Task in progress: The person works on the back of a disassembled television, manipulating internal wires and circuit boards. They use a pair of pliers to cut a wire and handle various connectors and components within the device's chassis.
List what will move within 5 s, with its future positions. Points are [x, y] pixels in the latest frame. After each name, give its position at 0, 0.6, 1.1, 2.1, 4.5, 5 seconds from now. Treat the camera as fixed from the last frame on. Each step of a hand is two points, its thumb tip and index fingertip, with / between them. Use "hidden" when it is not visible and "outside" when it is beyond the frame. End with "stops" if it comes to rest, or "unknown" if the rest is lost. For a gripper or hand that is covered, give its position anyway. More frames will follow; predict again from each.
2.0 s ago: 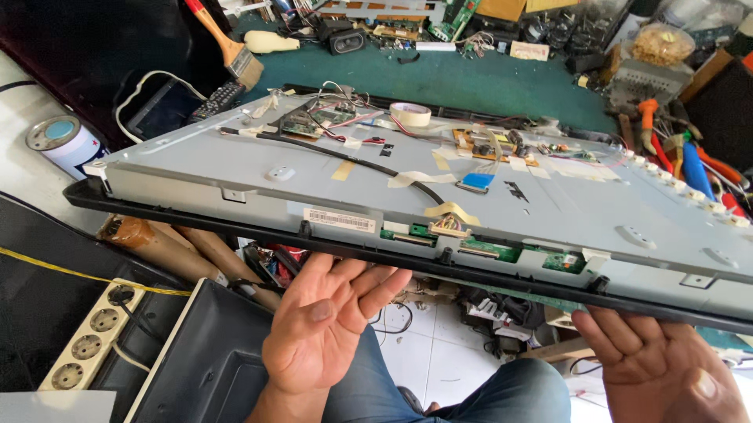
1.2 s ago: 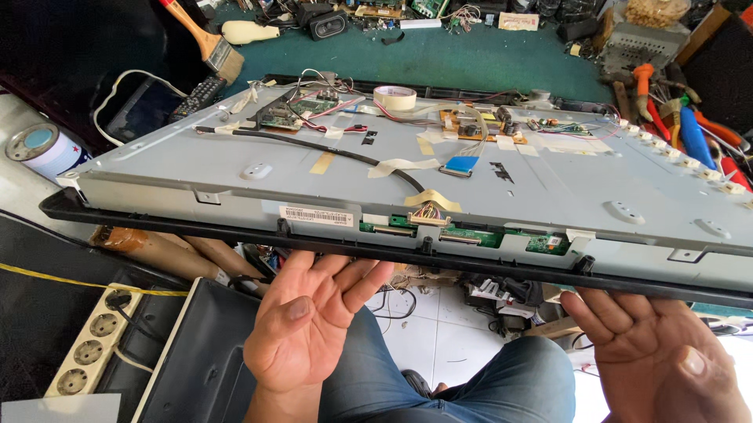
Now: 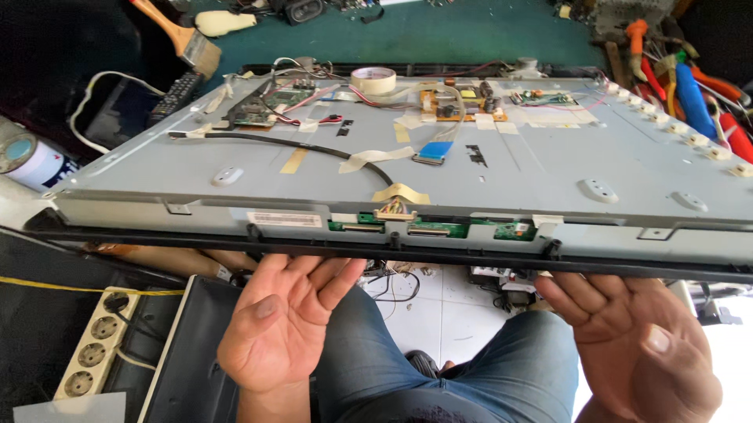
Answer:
disassembled flat-screen television: [379, 150] [398, 152] [400, 148] [379, 160] hidden [377, 152]
left hand: [275, 302]/[309, 250] [271, 300]/[305, 239] [277, 295]/[313, 236] [316, 251]/[302, 267] unknown
right hand: [650, 332]/[604, 225] [637, 335]/[592, 235] [647, 331]/[598, 234] [564, 274]/[549, 247] [432, 347]/[436, 320] [434, 348]/[437, 320]

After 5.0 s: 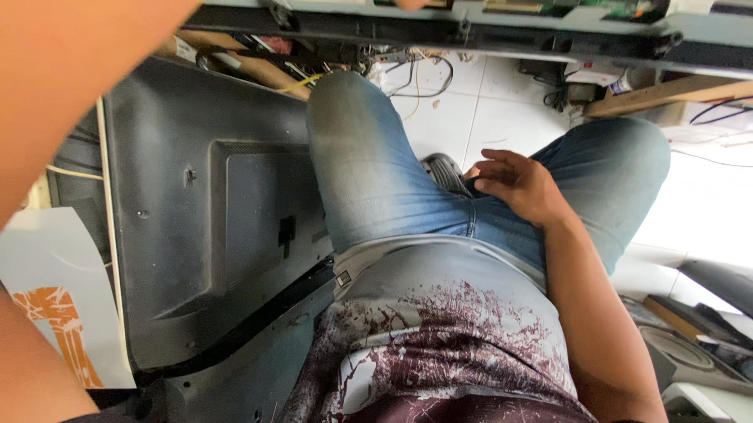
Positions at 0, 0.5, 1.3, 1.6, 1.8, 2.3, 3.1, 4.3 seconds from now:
right hand: [473, 188]/[480, 155] [478, 186]/[479, 160] [465, 178]/[467, 152] [467, 177]/[468, 153] [466, 175]/[467, 151] [465, 170]/[464, 146] [462, 169]/[459, 157] [463, 166]/[459, 148]

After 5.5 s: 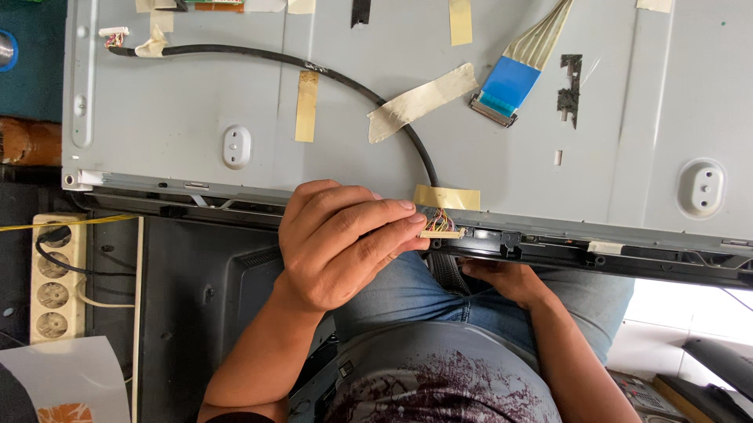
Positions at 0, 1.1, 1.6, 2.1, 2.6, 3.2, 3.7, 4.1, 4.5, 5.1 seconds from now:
ribbon cable with blue connector: [507, 85] [507, 85] [507, 85] [507, 85] [507, 85] [507, 85] [507, 85] [504, 83] [500, 80] [440, 205]
left hand: [425, 233]/[420, 219] [429, 230]/[422, 216] [434, 234]/[424, 222] [426, 234]/[423, 235] [425, 229]/[418, 239] [416, 238]/[410, 244] [455, 157]/[450, 145] [524, 75]/[497, 44] [544, 103]/[540, 27] [436, 203]/[438, 140]
right hand: [464, 270]/[462, 251] [464, 270]/[464, 252] [469, 275]/[469, 249] [471, 281]/[473, 253] [472, 286]/[473, 259] [470, 282]/[471, 255] [463, 278]/[466, 251] [474, 272]/[474, 246] [475, 271]/[472, 246] [472, 264]/[469, 243]

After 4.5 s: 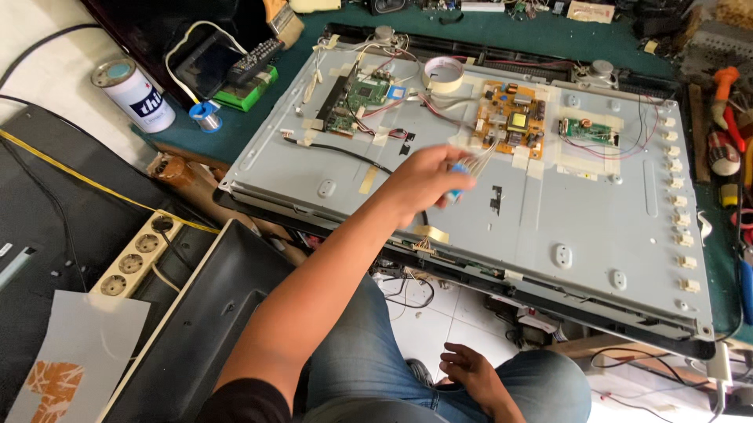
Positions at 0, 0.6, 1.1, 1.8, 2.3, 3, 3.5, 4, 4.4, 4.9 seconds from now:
ribbon cable with blue connector: [458, 175] [425, 231] [423, 226] [428, 224] [419, 216] [422, 221] [422, 220] [419, 219] [422, 219] [422, 224]
left hand: [472, 182]/[476, 164] [423, 224]/[429, 203] [421, 224]/[421, 195] [419, 252]/[432, 223] [411, 244]/[425, 216] [419, 243]/[432, 217] [420, 239]/[431, 214] [420, 236]/[426, 213] [419, 239]/[428, 215] [413, 245]/[428, 224]

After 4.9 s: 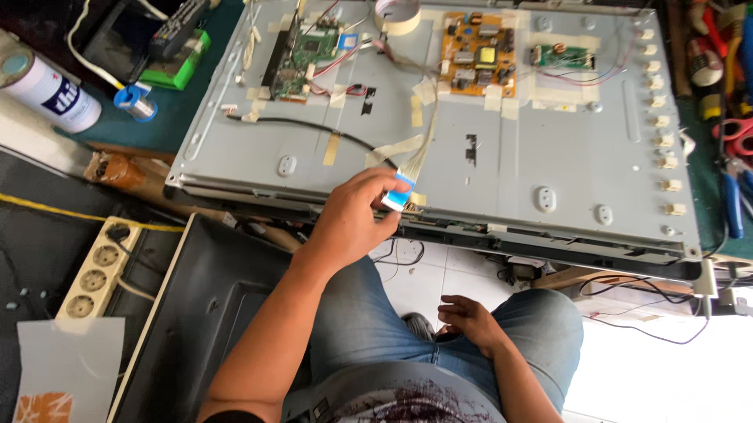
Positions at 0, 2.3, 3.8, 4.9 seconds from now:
ribbon cable with blue connector: [399, 192] [404, 208] stops
right hand: [441, 317]/[441, 301] [690, 303]/[674, 333] [737, 224]/[750, 227] [699, 202]/[696, 262]

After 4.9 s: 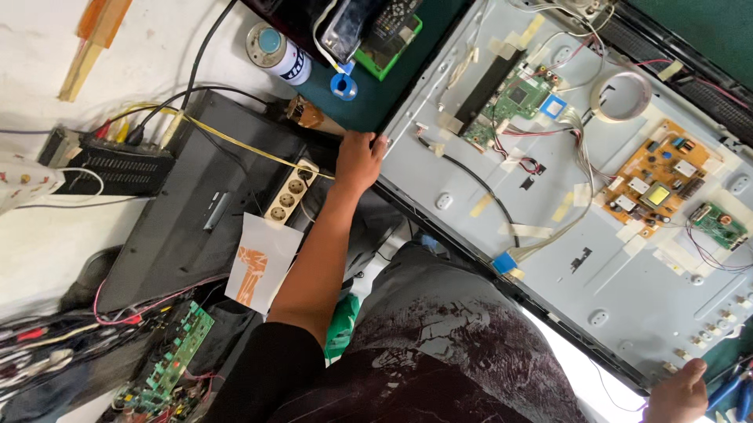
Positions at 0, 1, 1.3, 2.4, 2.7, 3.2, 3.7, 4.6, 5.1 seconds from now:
disassembled flat-screen television: [576, 188] [576, 182] [576, 182] [576, 182] [568, 180] [560, 173] [574, 178] [581, 192] [537, 236]
black remote control: [397, 16] outside outside [407, 9] stops
left hand: [384, 138]/[375, 145] [398, 26]/[393, 13] [394, 27]/[384, 3] [408, 94]/[401, 81] [401, 103]/[392, 92] [387, 99]/[377, 103] [385, 110]/[371, 127] [402, 213]/[427, 195] [367, 255]/[403, 243]
right hand: [710, 355]/[670, 373] [624, 395]/[593, 398] [566, 407]/[536, 419] [589, 397]/[578, 393] [665, 405]/[665, 407] [683, 381]/[666, 374] [673, 374]/[658, 379] [689, 393]/[646, 361] outside/[641, 406]

